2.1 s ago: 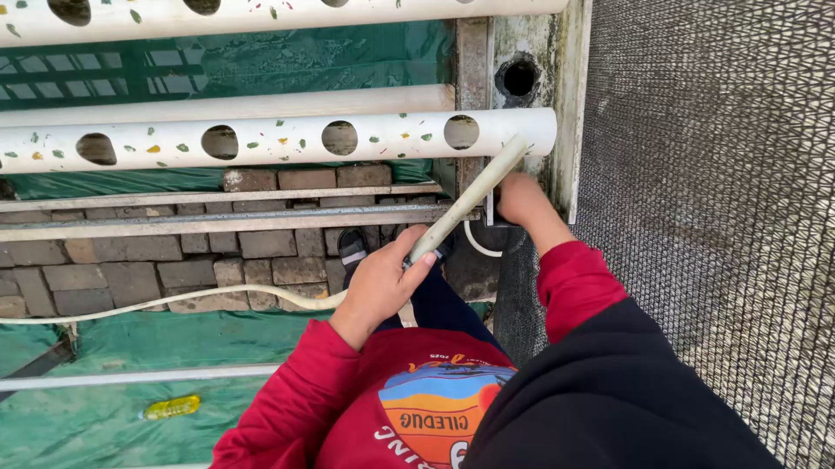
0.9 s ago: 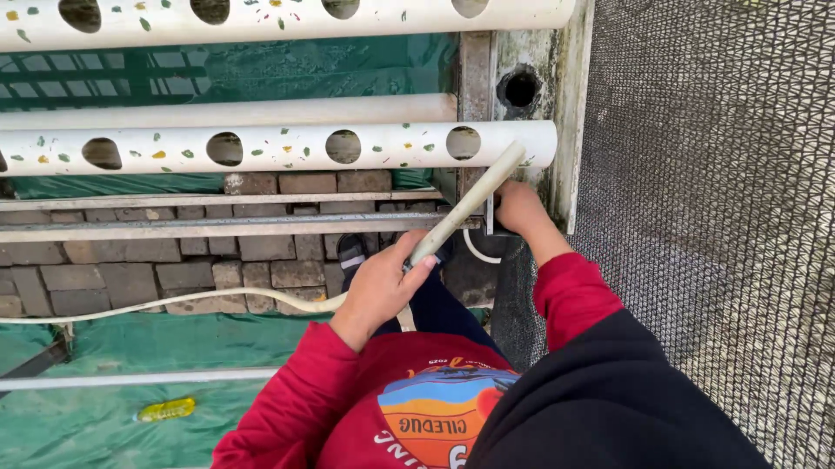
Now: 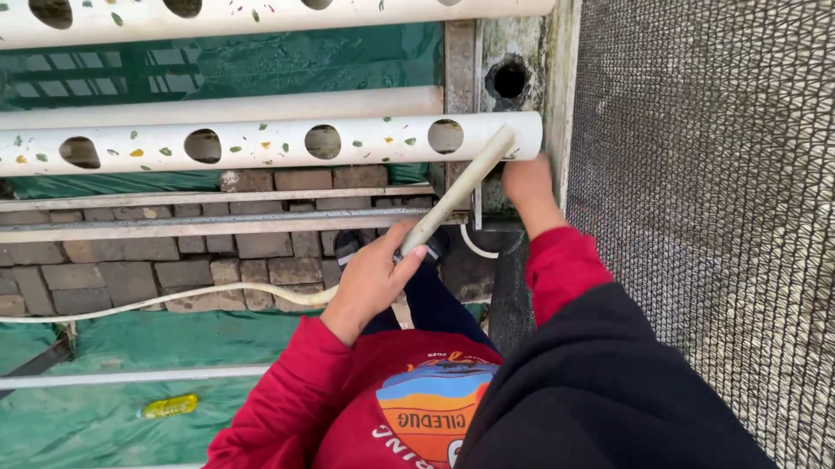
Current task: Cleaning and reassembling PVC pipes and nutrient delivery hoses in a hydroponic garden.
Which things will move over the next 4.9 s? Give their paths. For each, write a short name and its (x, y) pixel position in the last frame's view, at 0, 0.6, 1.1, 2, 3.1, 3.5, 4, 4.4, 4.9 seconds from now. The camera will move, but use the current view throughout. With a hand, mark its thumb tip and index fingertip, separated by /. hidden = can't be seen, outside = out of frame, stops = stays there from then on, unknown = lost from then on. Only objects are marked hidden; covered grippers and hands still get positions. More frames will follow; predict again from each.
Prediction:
cream water hose: (445, 206) (448, 199) (433, 183) (414, 169) (413, 154) stops
dark green scouring pad: hidden hidden hidden (506, 125) (503, 13) outside (535, 13) (523, 46) (510, 84)
left hand: (423, 251)/(417, 223) (424, 244)/(420, 217) (408, 230)/(403, 203) (390, 215)/(391, 184) (388, 200)/(389, 172) stops
right hand: (509, 160)/(505, 149) (485, 201)/(480, 195) (492, 216)/(489, 205) (510, 144)/(516, 135) (484, 51)/(492, 33) (516, 44)/(520, 30) (512, 61)/(509, 33) (513, 79)/(509, 61) (495, 78)/(487, 65)

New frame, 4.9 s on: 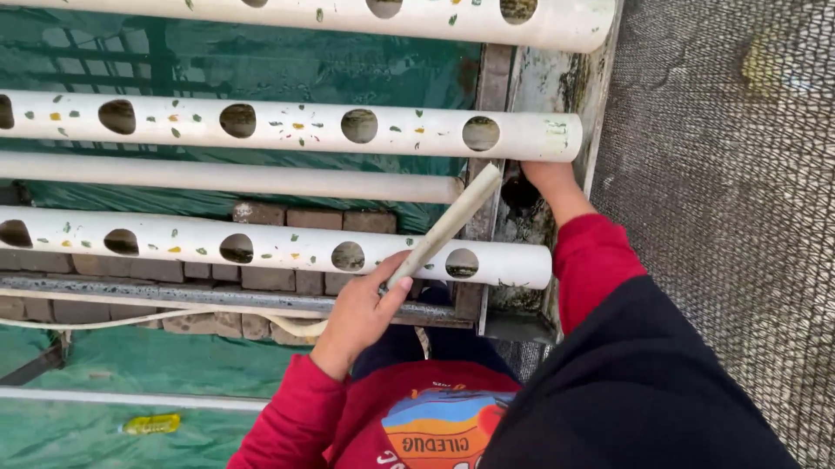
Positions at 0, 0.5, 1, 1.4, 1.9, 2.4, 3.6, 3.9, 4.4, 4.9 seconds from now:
cream water hose: (436, 237) (428, 238) (429, 240) (436, 228) (436, 223) (434, 221) (430, 213) (429, 215) (428, 219) (425, 221)
dark green scouring pad: (531, 155) (516, 185) hidden hidden hidden hidden hidden hidden hidden hidden
left hand: (407, 279)/(410, 251) (401, 276)/(403, 250) (402, 281)/(404, 254) (411, 267)/(411, 240) (411, 262)/(411, 235) (406, 263)/(406, 235) (402, 257)/(400, 230) (401, 259)/(401, 232) (399, 263)/(397, 238) (398, 265)/(398, 239)
right hand: (517, 146)/(510, 133) (499, 209)/(500, 195) (502, 260)/(496, 241) (516, 241)/(515, 228) (509, 256)/(503, 241) (513, 245)/(512, 223) (496, 256)/(489, 247) (501, 262)/(501, 251) (489, 272)/(491, 260) (498, 278)/(492, 264)

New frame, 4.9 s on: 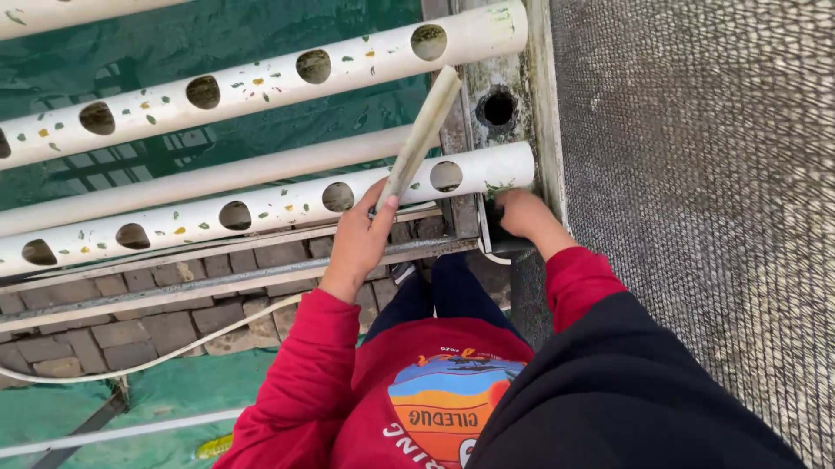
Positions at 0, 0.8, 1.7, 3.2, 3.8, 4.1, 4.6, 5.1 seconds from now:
cream water hose: (412, 151) (412, 154) (409, 182) (466, 216) (453, 204) (409, 176) (426, 188) (457, 161)
dark green scouring pad: hidden (530, 188) (455, 83) (529, 141) (539, 127) (511, 90) (500, 94) (492, 71)
left hand: (394, 198)/(392, 178) (391, 203)/(389, 182) (387, 227)/(388, 204) (437, 253)/(441, 231) (427, 245)/(424, 219) (386, 225)/(385, 202) (403, 236)/(402, 211) (432, 214)/(430, 183)
right hand: (508, 218)/(499, 207) (515, 194)/(514, 171) (466, 54)/(451, 60) (519, 149)/(520, 132) (541, 114)/(540, 99) (537, 76)/(531, 45) (487, 101)/(504, 94) (482, 58)/(493, 41)

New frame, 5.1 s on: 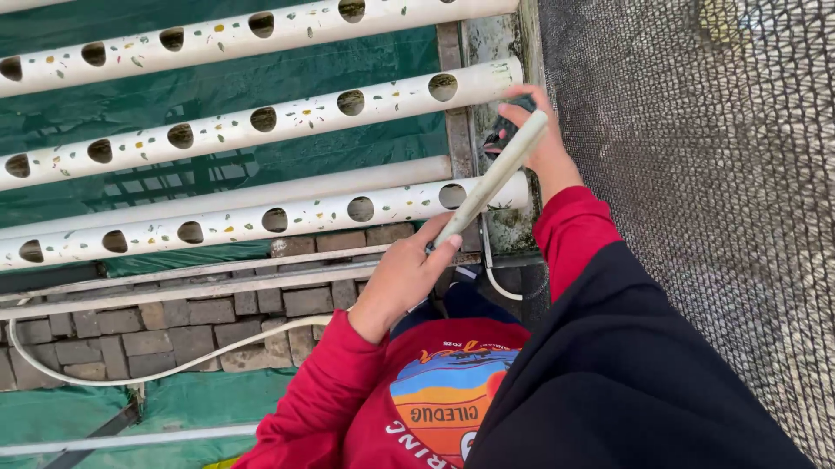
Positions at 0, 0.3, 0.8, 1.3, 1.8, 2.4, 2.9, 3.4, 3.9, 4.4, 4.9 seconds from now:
cream water hose: (479, 195) (477, 195) (458, 200) (467, 205) (467, 206) (461, 202) (461, 203) (463, 203) (464, 206) (465, 197) (457, 193)
dark green scouring pad: (510, 120) (499, 142) (512, 137) (514, 140) (503, 135) (513, 157) hidden hidden hidden hidden hidden
left hand: (455, 240)/(453, 213) (453, 240)/(451, 216) (435, 240)/(435, 221) (444, 246)/(443, 228) (445, 244)/(445, 228) (441, 239)/(439, 224) (441, 238)/(440, 223) (442, 239)/(442, 223) (443, 241)/(443, 225) (445, 234)/(445, 220) (438, 230)/(437, 214)
right hand: (501, 109)/(511, 96) (511, 92)/(511, 122) (514, 128)/(506, 116) (505, 131)/(514, 124) (493, 125)/(500, 133) (512, 162)/(507, 148) (492, 216)/(489, 196) (520, 202)/(515, 191) (517, 198)/(511, 191) (519, 191)/(521, 188) (504, 234)/(497, 230)

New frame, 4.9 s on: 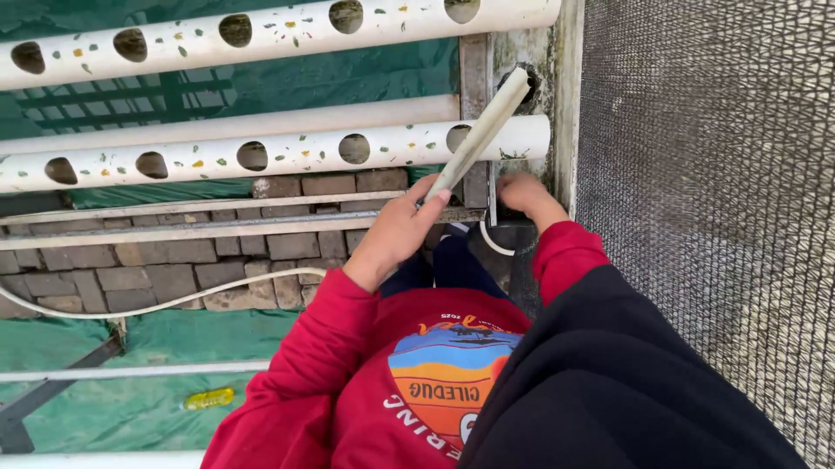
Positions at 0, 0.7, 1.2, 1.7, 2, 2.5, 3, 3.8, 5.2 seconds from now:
cream water hose: (467, 152) (434, 144) (440, 147) (420, 134) (391, 118) (275, 51) (217, 6) (211, 20) (203, 31)
dark green scouring pad: hidden (543, 198) (504, 135) (460, 65) (428, 60) (357, 6) outside outside outside
left hand: (444, 193)/(443, 175) (411, 185)/(412, 168) (411, 193)/(414, 172) (397, 184)/(399, 163) (374, 164)/(378, 149) (261, 110)/(271, 99) (212, 70)/(228, 66) (206, 79)/(223, 72) (204, 90)/(223, 80)
right hand: (507, 199)/(500, 194) (551, 168)/(543, 163) (464, 57)/(475, 36) (456, 50)/(468, 29) (443, 23)/(429, 29) outside outside outside outside

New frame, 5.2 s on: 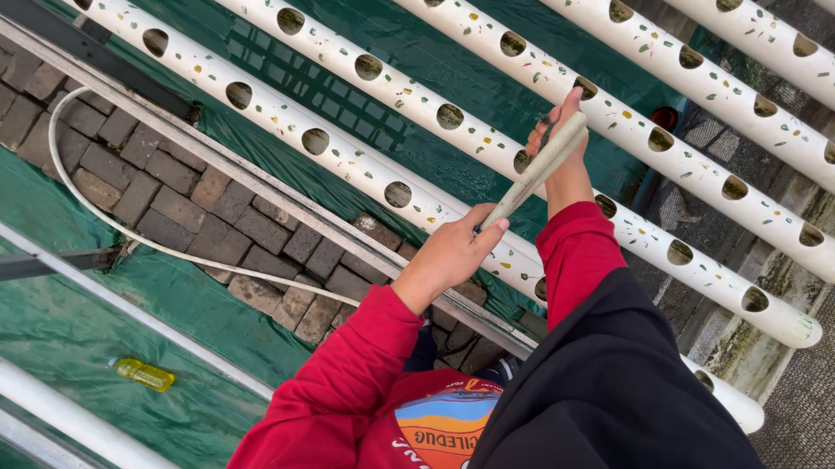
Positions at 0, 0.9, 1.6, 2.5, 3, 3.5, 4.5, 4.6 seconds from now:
cream water hose: (526, 184) (486, 172) (473, 167) (377, 112) (367, 111) (324, 91) (366, 107) (386, 107)
dark green scouring pad: (545, 126) (555, 207) (531, 202) hidden hidden hidden (439, 182) (450, 169)
left hand: (504, 222)/(496, 206) (474, 209)/(468, 201) (471, 201)/(461, 195) (373, 150)/(368, 144) (359, 149)/(358, 144) (322, 135)/(322, 130) (393, 139)/(391, 130) (413, 142)/(411, 130)
right hand: (588, 86)/(562, 121) (538, 203)/(542, 185) (522, 198)/(529, 193) unknown

